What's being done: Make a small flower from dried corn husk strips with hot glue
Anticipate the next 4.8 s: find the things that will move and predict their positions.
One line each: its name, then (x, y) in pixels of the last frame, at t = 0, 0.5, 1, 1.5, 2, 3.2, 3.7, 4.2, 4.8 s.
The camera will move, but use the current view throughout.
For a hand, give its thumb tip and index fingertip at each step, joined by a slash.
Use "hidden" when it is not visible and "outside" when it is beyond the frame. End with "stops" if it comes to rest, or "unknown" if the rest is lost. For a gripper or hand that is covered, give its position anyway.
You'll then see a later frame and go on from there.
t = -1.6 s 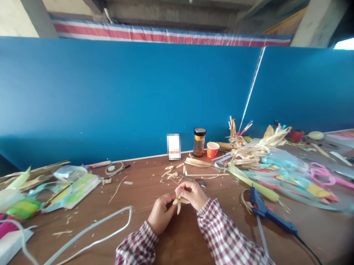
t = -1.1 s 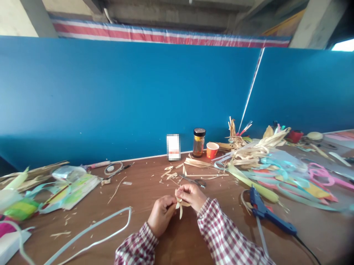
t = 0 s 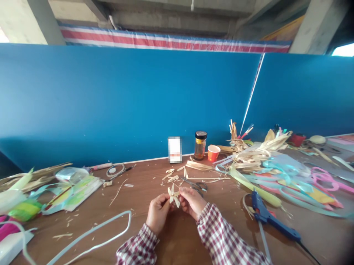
small corn husk flower: (174, 197) (163, 189) (166, 189) (163, 185) (162, 185) (159, 183) (157, 184) (149, 181) (150, 182)
black-handled scissors: (200, 186) (200, 186) (200, 186) (191, 183) (191, 187) (183, 186) (174, 198) (173, 201) (172, 202)
left hand: (175, 198)/(176, 200) (169, 194)/(170, 189) (169, 194)/(170, 190) (165, 191)/(167, 189) (165, 191)/(166, 189) (163, 189)/(164, 188) (159, 190)/(160, 188) (152, 187)/(153, 185) (154, 188)/(153, 185)
right hand: (179, 187)/(180, 196) (182, 184)/(181, 189) (174, 191)/(176, 197) (192, 188)/(191, 187) (197, 191)/(196, 189) (185, 193)/(182, 184) (172, 202)/(172, 193) (170, 208)/(168, 198) (171, 210)/(168, 198)

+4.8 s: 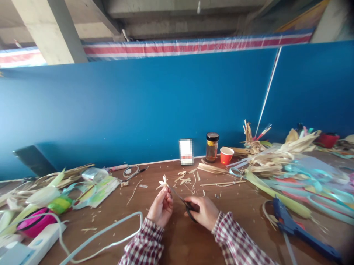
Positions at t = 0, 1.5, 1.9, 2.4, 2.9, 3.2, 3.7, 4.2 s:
small corn husk flower: (164, 183) (166, 183) (172, 174) (169, 178) (166, 184) stops
left hand: (167, 190)/(167, 187) (168, 188)/(161, 180) (166, 187)/(167, 187) (167, 186)/(156, 177) (170, 188)/(162, 179) (169, 187)/(163, 185) (169, 187)/(166, 186) (168, 188)/(165, 187)
right hand: (185, 213)/(181, 200) (188, 210)/(184, 198) (186, 205)/(184, 195) (188, 209)/(185, 200) unknown

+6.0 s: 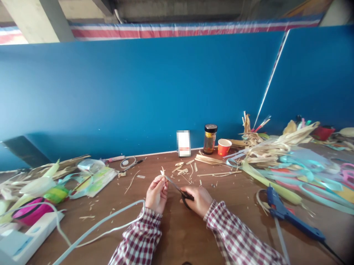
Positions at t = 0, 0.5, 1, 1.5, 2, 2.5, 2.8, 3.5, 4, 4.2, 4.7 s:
small corn husk flower: (163, 174) (161, 175) (163, 174) (165, 174) (165, 175) (165, 175) (163, 175) (174, 178) (176, 181) stops
black-handled scissors: (183, 194) (181, 194) (183, 192) (183, 192) (183, 191) (184, 192) (192, 180) (192, 179) (192, 175) (193, 180) (193, 183)
left hand: (164, 179)/(162, 177) (164, 179)/(162, 176) (165, 179)/(163, 178) (168, 180)/(165, 178) (167, 181)/(165, 178) (168, 181)/(166, 178) (166, 180)/(164, 178) (175, 184)/(171, 180) (173, 184)/(171, 176) stops
right hand: (181, 200)/(179, 190) (181, 200)/(178, 193) (183, 198)/(180, 192) (181, 200)/(180, 191) (180, 197)/(181, 190) (181, 195)/(182, 192) (191, 188)/(195, 180) (201, 173)/(197, 176) (193, 177)/(191, 173) (195, 180)/(192, 178) (194, 185)/(192, 181)

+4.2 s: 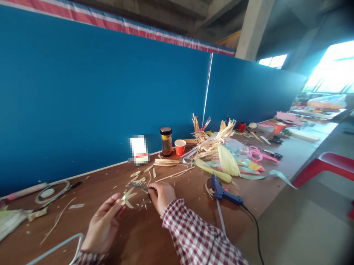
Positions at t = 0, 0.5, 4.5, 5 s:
black-handled scissors: (147, 191) (147, 194) (153, 198) (153, 198)
pale green corn husks: (218, 171) (218, 171) (180, 134) (184, 138)
right hand: (149, 190)/(147, 188) (148, 196)/(147, 191) (186, 133)/(186, 132) unknown

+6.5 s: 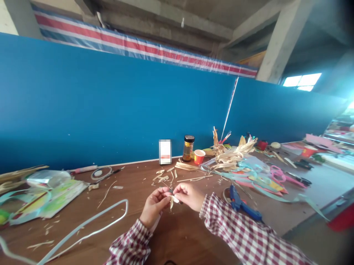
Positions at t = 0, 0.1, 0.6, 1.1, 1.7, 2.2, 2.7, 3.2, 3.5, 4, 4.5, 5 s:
small corn husk flower: (173, 199) (172, 199) (174, 199) (171, 197) (165, 187) (169, 192) (174, 198) (174, 199) (159, 185) (147, 181) (146, 181) (149, 180)
left hand: (170, 196)/(168, 189) (170, 196)/(168, 189) (170, 196)/(168, 189) (167, 194)/(164, 189) (162, 191)/(160, 188) (171, 196)/(172, 199) (173, 199)/(174, 202) (173, 200)/(174, 202) (161, 190)/(161, 189) (150, 187)/(149, 184) (150, 188)/(150, 185) (151, 188)/(153, 185)
right hand: (175, 195)/(174, 195) (175, 196)/(173, 195) (174, 195)/(175, 194) (174, 189)/(173, 193) (163, 191)/(166, 190) (176, 184)/(173, 187) (170, 189)/(170, 192) (169, 188)/(170, 191) (173, 182)/(172, 186) (206, 226)/(204, 225) (249, 218)/(246, 215) (253, 213)/(249, 208)

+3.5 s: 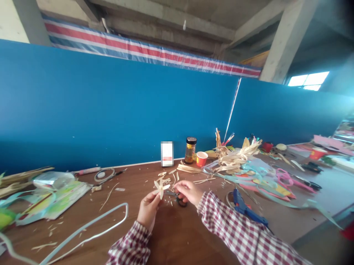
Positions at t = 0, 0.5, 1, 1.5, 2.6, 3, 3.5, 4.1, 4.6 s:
small corn husk flower: (161, 188) (149, 183) (147, 183) (151, 183) (160, 183) (159, 183) (155, 181) (155, 181) (160, 182)
left hand: (163, 193)/(163, 192) (151, 190)/(151, 186) (151, 191)/(152, 187) (153, 191)/(155, 188) (159, 191)/(159, 191) (158, 190)/(159, 190) (154, 190)/(154, 187) (155, 189)/(155, 187) (157, 189)/(157, 192)
right hand: (174, 186)/(174, 189) (209, 232)/(206, 231) (254, 224)/(250, 221) (258, 219)/(254, 214) unknown

